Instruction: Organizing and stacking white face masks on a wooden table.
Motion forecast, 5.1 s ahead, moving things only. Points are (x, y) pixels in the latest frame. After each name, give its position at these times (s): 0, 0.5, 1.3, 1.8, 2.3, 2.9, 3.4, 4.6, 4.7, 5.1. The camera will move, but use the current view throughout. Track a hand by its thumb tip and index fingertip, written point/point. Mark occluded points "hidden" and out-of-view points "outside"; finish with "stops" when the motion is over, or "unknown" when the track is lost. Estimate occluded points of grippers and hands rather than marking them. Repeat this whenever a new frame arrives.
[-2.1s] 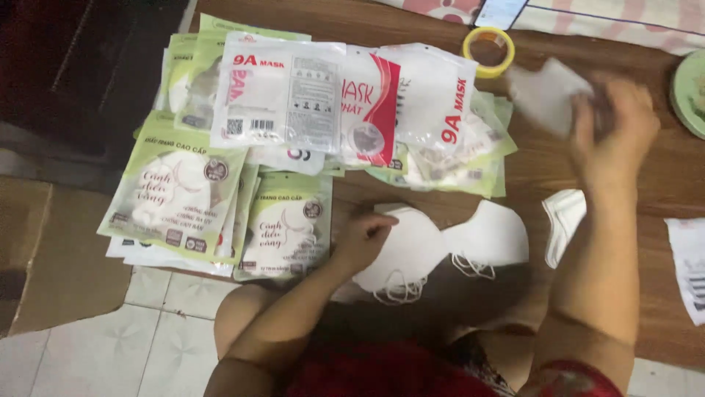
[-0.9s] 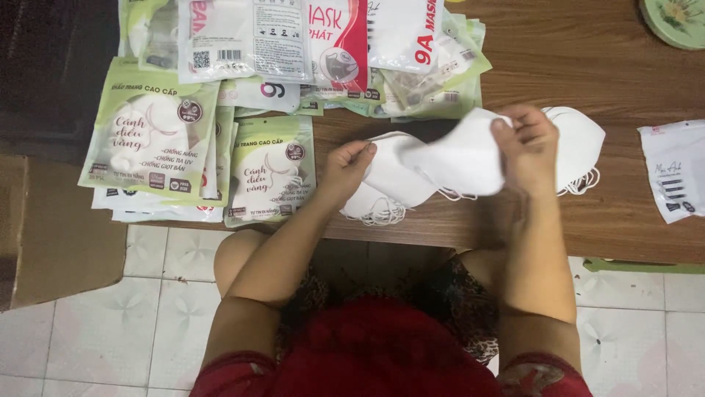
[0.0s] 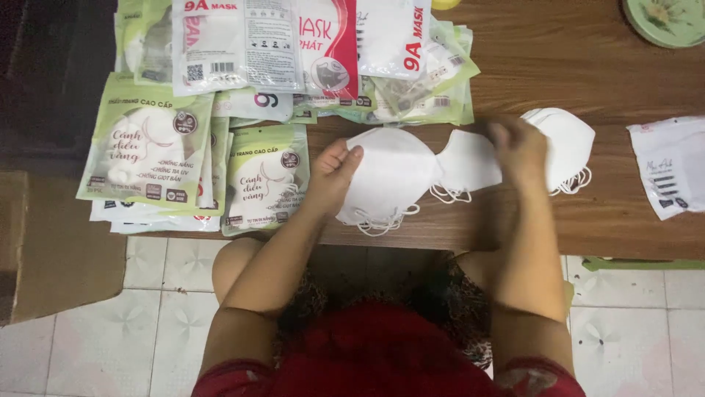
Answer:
small stack of white face masks: (562, 146) (507, 53) (503, 37) stops
white face mask: hidden hidden (505, 40) outside outside (498, 137) (466, 154) (407, 189) (402, 189) (392, 192)
left hand: (359, 149)/(368, 147) (367, 145)/(376, 147) (378, 156)/(369, 167) (376, 154)/(383, 158) (372, 153)/(364, 166) (374, 152)/(379, 148) (368, 149)/(372, 147) (375, 159)/(380, 161) (375, 162)/(380, 163) (377, 163)/(384, 166)
right hand: (495, 123)/(498, 119) (523, 62)/(530, 48) (510, 19)/(508, 17) outside outside (520, 109)/(514, 99) (468, 154)/(485, 135) (410, 168)/(413, 161) (404, 170)/(408, 165) (399, 171)/(403, 151)

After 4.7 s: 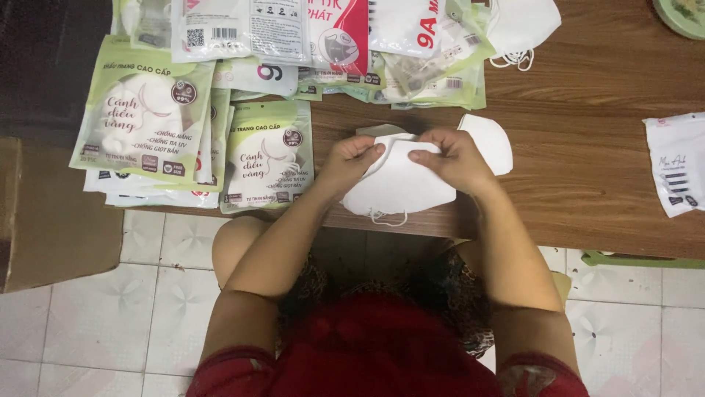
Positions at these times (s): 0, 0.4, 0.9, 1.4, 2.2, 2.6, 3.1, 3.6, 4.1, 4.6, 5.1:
stack of white face masks: (388, 174) (388, 176) (387, 178) (391, 184) (387, 180) (394, 188) (389, 154) (390, 170) (382, 164) (378, 172) (388, 172)
white face mask: (408, 176) (397, 179) (393, 182) (393, 185) (405, 191) (396, 190) hidden hidden hidden hidden hidden
white face mask: hidden hidden hidden hidden hidden hidden (468, 146) (471, 147) (481, 124) (421, 172) (395, 174)
left hand: (382, 147)/(387, 148) (384, 148)/(391, 151) (381, 147)/(392, 152) (381, 151)/(392, 154) (380, 147)/(390, 152) (390, 162)/(397, 164) (354, 131)/(363, 127) (372, 140)/(381, 144) (366, 134)/(374, 136) (378, 145)/(382, 144) (381, 151)/(385, 149)
right hand: (411, 156)/(415, 151) (405, 158)/(410, 137) (400, 162)/(407, 145) (407, 159)/(411, 150) (414, 168)/(418, 155) (402, 163)/(408, 151) (467, 152)/(495, 127) (468, 151)/(493, 122) (513, 110)/(521, 107) (427, 147)/(434, 134) (417, 142)/(421, 133)

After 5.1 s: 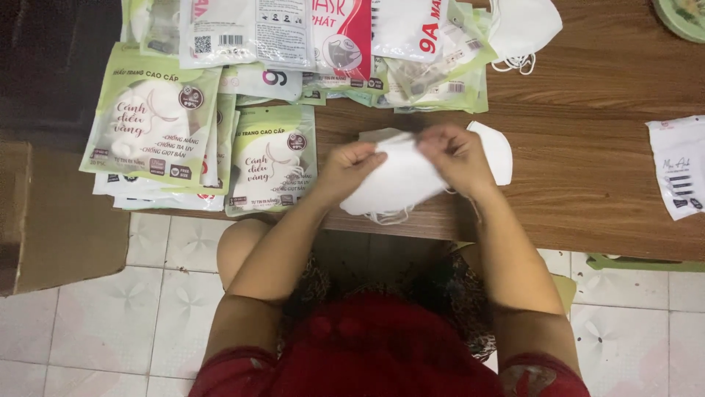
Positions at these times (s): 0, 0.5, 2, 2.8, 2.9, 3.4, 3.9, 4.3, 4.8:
stack of white face masks: (390, 176) (353, 127) (386, 161) (391, 185) (393, 185) (391, 165) (384, 163) (385, 171) (398, 174)
thick stack of white face masks: (381, 135) (390, 171) (499, 160) stops
white face mask: hidden hidden (495, 169) (404, 192) (401, 190) hidden hidden hidden hidden
white face mask: hidden hidden hidden hidden hidden (496, 157) (486, 170) (413, 189) (405, 182)
left hand: (383, 155)/(387, 153) (315, 105)/(321, 108) (374, 146)/(380, 142) (393, 169)/(395, 165) (391, 166)/(395, 164) (377, 148)/(381, 142) (372, 145)/(377, 141) (385, 159)/(389, 154) (382, 155)/(387, 145)
right hand: (418, 146)/(422, 137) (370, 196)/(373, 182) (500, 141)/(509, 142) (408, 172)/(410, 162) (412, 168)/(414, 156) (487, 154)/(511, 122) (496, 142)/(499, 137) (415, 164)/(418, 157) (414, 158)/(417, 144)

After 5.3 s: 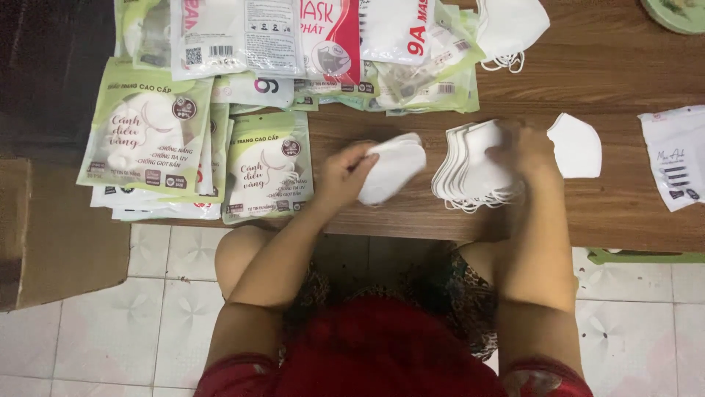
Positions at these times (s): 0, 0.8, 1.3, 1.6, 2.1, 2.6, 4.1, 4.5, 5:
white face mask: (488, 157) (490, 156) (472, 155) (426, 187) (401, 186) hidden hidden hidden hidden
white face mask: hidden hidden hidden hidden hidden (487, 156) (402, 186) (390, 182) hidden
left hand: (374, 159)/(377, 148) (364, 148)/(367, 142) (365, 147)/(368, 142) (371, 152)/(373, 146) (379, 162)/(381, 154) (362, 147)/(364, 139) (384, 161)/(385, 156) (375, 154)/(376, 151) (372, 150)/(372, 148)
right hand: (491, 151)/(499, 125) (503, 141)/(509, 122) (491, 136)/(494, 126) (443, 155)/(443, 146) (415, 155)/(416, 152) (486, 150)/(504, 125) (409, 161)/(409, 157) (475, 142)/(473, 123) (492, 143)/(500, 127)

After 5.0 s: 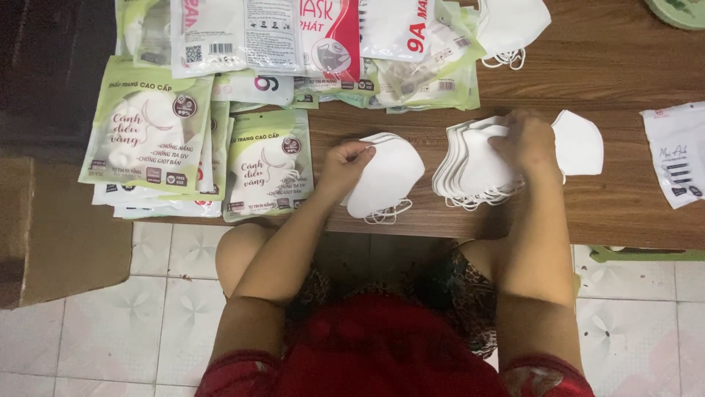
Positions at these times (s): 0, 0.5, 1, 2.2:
white face mask: (488, 158) (433, 179) (394, 180) hidden
white face mask: hidden hidden (496, 151) (471, 160)
right hand: (494, 140)/(503, 124) (442, 148)/(448, 139) (405, 152)/(412, 148) (482, 139)/(490, 131)

